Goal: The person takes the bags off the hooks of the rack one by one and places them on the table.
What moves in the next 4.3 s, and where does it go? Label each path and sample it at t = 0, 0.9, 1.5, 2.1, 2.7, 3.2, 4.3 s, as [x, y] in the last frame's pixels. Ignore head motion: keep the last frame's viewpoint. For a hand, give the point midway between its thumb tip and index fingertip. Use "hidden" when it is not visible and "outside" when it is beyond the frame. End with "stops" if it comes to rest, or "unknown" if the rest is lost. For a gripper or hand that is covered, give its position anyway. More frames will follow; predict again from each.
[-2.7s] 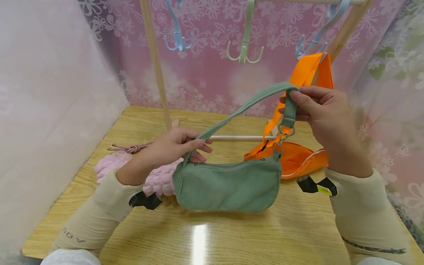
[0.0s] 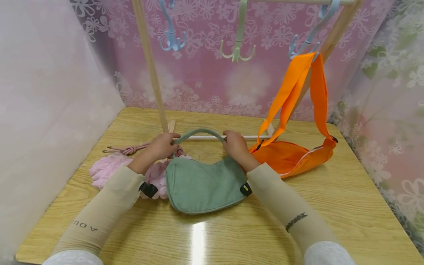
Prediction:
left hand: [185, 142] [191, 141] [195, 136] [205, 128] [219, 115] [230, 98] [262, 66]
right hand: [228, 137] [218, 141] [213, 139] [223, 134] [247, 121] [263, 112] [303, 90]

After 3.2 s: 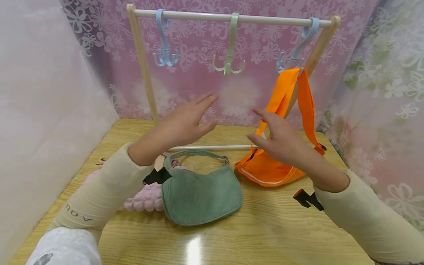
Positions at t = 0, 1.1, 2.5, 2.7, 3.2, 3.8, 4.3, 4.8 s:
left hand: [223, 109] [252, 80] [302, 25] [307, 19] [317, 25] [320, 30] [321, 29] [318, 28]
right hand: [254, 121] [290, 101] [324, 80] [317, 81] [305, 90] [302, 94] [305, 110] [308, 101]

